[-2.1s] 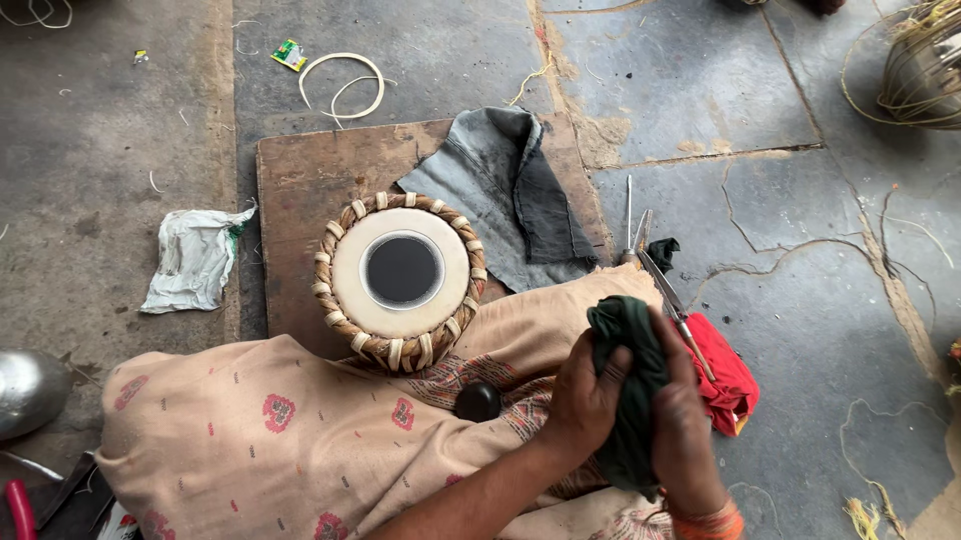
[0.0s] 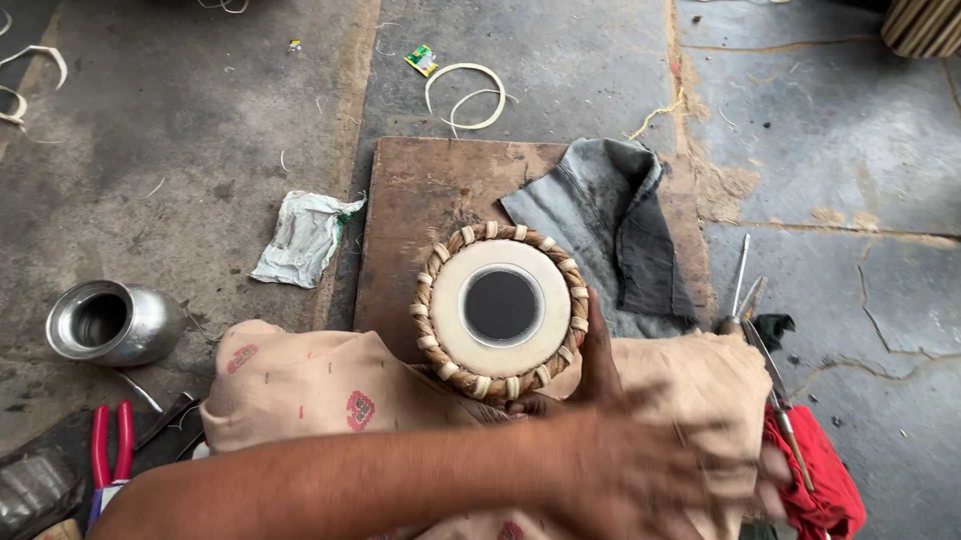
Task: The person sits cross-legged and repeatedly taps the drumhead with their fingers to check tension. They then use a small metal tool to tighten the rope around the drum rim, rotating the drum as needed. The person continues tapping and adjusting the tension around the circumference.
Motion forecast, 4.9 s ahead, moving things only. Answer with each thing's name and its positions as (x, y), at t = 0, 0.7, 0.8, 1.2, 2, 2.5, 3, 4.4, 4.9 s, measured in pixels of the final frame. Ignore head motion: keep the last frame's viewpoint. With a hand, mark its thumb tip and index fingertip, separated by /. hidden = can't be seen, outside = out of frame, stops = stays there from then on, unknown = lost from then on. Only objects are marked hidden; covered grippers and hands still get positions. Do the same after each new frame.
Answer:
small tabla drum with braided rim: (500, 310) (457, 292) (466, 300) (448, 300) (477, 275) (491, 270) (491, 266) (499, 257) (495, 240)
left hand: (692, 487)/(767, 356) (484, 224)/(472, 210) (466, 226)/(445, 219) (553, 306)/(586, 210) (600, 251)/(634, 171) (588, 355)/(606, 285) (579, 270)/(572, 191) (572, 305)/(600, 261) (583, 320)/(567, 286)
right hand: (535, 379)/(594, 279) (532, 304)/(550, 225) (533, 361)/(564, 259) (567, 358)/(606, 262) (513, 345)/(550, 262) (565, 318)/(577, 231) (506, 354)/(556, 260) (517, 344)/(558, 259) (561, 310)/(638, 230)

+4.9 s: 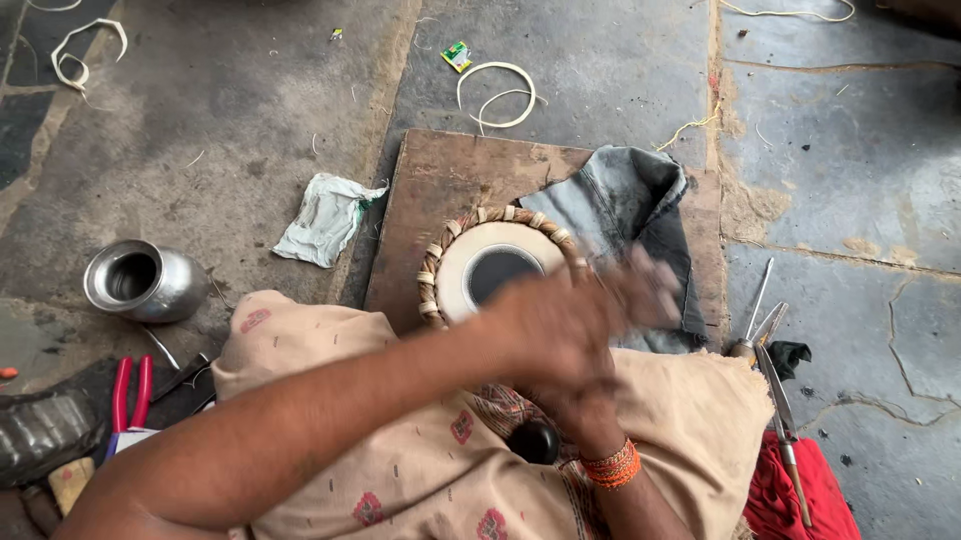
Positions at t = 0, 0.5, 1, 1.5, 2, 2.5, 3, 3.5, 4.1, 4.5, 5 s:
small tabla drum with braided rim: (503, 288) (504, 284) (507, 282) (505, 276) (508, 295) (510, 301) (517, 297) (509, 275) (507, 288) (516, 304) (514, 300)
left hand: (595, 370)/(581, 327) (657, 337)/(709, 272) (663, 307)/(709, 237) (668, 397)/(743, 342) (631, 250)/(639, 171) (609, 315)/(627, 230) (631, 249)/(651, 162) (678, 332)/(734, 283) (643, 295)/(684, 226) (588, 323)/(604, 250) (621, 411)/(650, 308)
right hand: (569, 372)/(666, 285) (518, 375)/(582, 294) (514, 367)/(586, 275) (511, 364)/(585, 279) (533, 370)/(596, 270) (518, 381)/(576, 295) (529, 380)/(599, 273) (533, 370)/(571, 288) (558, 363)/(599, 280) (578, 383)/(627, 280) (575, 365)/(607, 261)

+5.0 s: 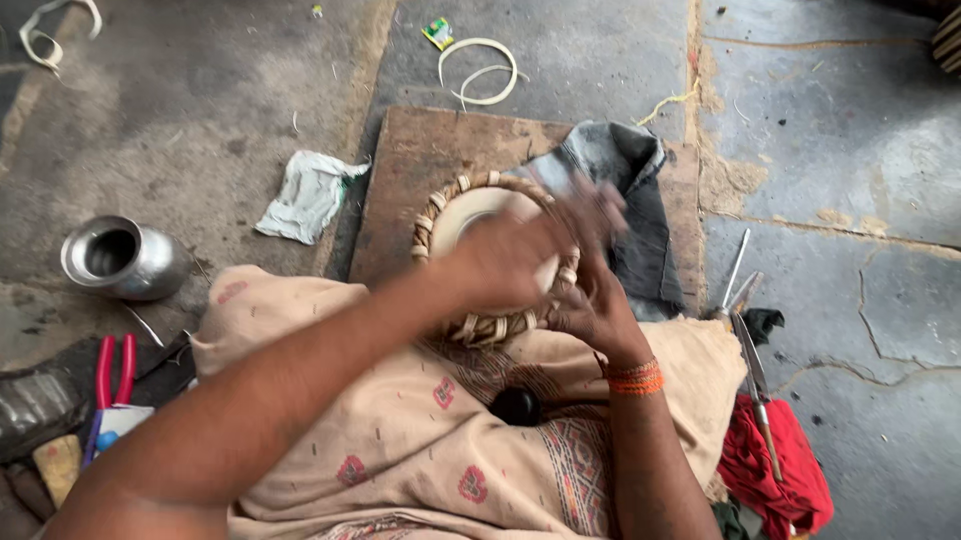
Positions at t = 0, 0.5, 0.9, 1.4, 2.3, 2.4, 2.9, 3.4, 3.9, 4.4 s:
small tabla drum with braided rim: (494, 255) (488, 240) (494, 234) (479, 248) (359, 257) (354, 251) (394, 204) (425, 170) (405, 177) (406, 188)
smooth round black stone: (515, 407) (515, 407) (515, 407) (518, 363) (527, 247) (491, 239) (545, 186) (499, 231) (520, 198) (529, 138)
left hand: (595, 352)/(623, 257) (614, 275)/(650, 191) (659, 303)/(711, 231) (519, 396)/(525, 304) (363, 351)/(344, 266) (337, 291)/(312, 214) (407, 163)/(416, 114) (422, 143)/(428, 100) (404, 146)/(410, 103) (379, 155)/(392, 111)
right hand: (552, 312)/(583, 217) (570, 301)/(589, 212) (557, 284)/(563, 240) (477, 402)/(467, 370) (439, 244)/(454, 242) (398, 249)/(415, 238) (464, 165)/(479, 156) (456, 170)/(457, 142) (446, 164)/(457, 139) (432, 128)/(444, 109)

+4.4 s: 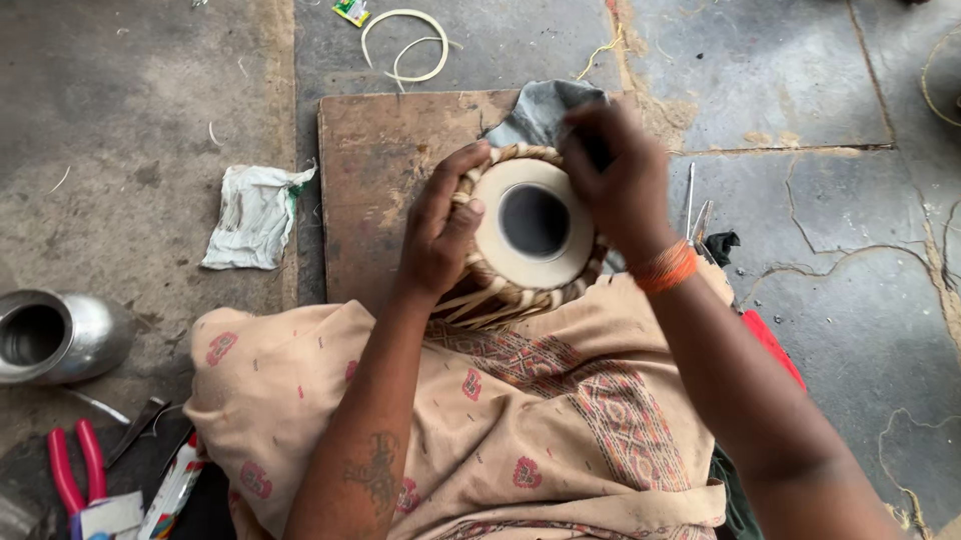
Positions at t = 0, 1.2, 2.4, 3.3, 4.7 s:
small tabla drum with braided rim: (518, 234) (525, 300) (481, 223) (466, 212) (467, 216)
smooth round black stone: (595, 150) (554, 231) (493, 182) (487, 187) hidden
left hand: (478, 203)/(483, 152) (576, 331)/(540, 340) (476, 122)/(498, 131) (452, 114)/(475, 123) (438, 119)/(466, 132)
right hand: (540, 166)/(554, 143) (544, 231)/(555, 222) (473, 166)/(469, 139) (491, 127)/(487, 109) (406, 217)/(387, 198)

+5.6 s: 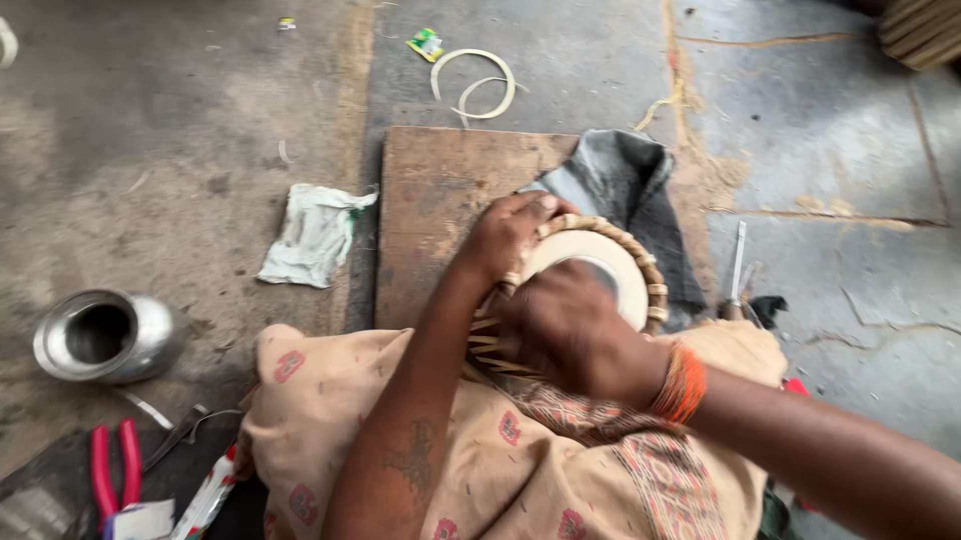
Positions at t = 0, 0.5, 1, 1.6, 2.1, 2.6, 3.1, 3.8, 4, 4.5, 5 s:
smooth round black stone: hidden (592, 213) hidden hidden (574, 335) (639, 234) (580, 350) (641, 253) (580, 392) (618, 277) (603, 300)
left hand: (550, 201)/(569, 214) (547, 200)/(564, 207) (566, 233)/(544, 238) (562, 222)/(537, 231) (563, 221)/(541, 227) (566, 220)/(539, 233) (560, 224)/(541, 227) (572, 219)/(546, 227) (573, 225)/(543, 234) (569, 217)/(545, 228) (570, 218)/(541, 235)
right hand: (563, 268)/(551, 245) (569, 221)/(567, 197) (559, 344)/(564, 326) (556, 323)/(561, 302) (557, 323)/(564, 302) (603, 232)/(614, 221) (557, 325)/(559, 314) (623, 255)/(626, 245) (560, 360)/(564, 344) (594, 278)/(601, 261) (588, 297)/(590, 277)

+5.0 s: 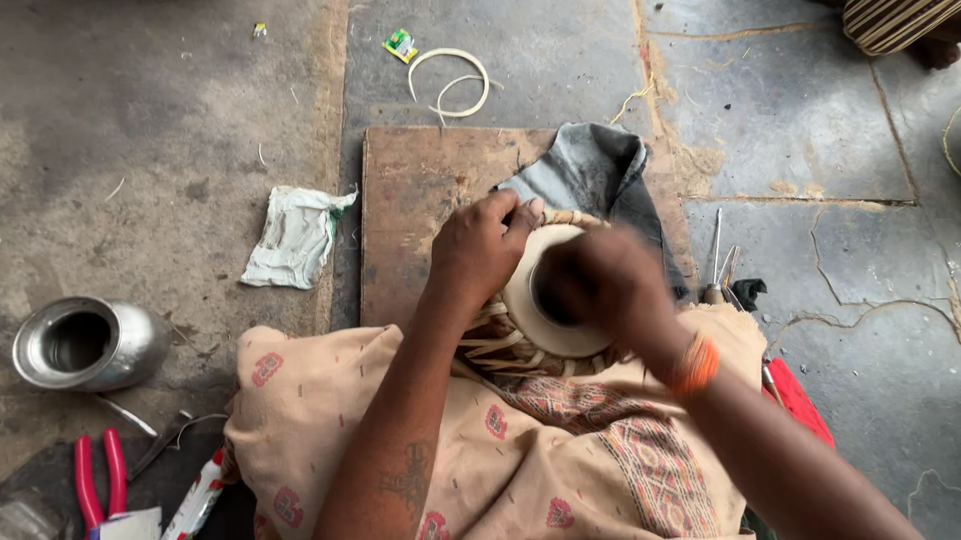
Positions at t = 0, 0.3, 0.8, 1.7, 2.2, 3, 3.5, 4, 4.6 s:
smooth round black stone: (571, 278) (564, 286) (568, 332) (561, 283) (576, 245) hidden hidden hidden hidden
left hand: (538, 202)/(513, 221) (551, 211)/(545, 197) (546, 213)/(548, 203) (546, 215)/(547, 206) (546, 219)/(570, 214) (529, 200)/(557, 209) (520, 195)/(541, 201) (560, 209)/(572, 192) (553, 210)/(564, 207)
right hand: (557, 276)/(557, 255) (557, 293)/(552, 273) (557, 326)/(552, 302) (560, 291)/(557, 263) (549, 254)/(552, 231) (520, 295)/(501, 270) (534, 233)/(532, 215) (555, 303)/(542, 273) (584, 301)/(571, 286)

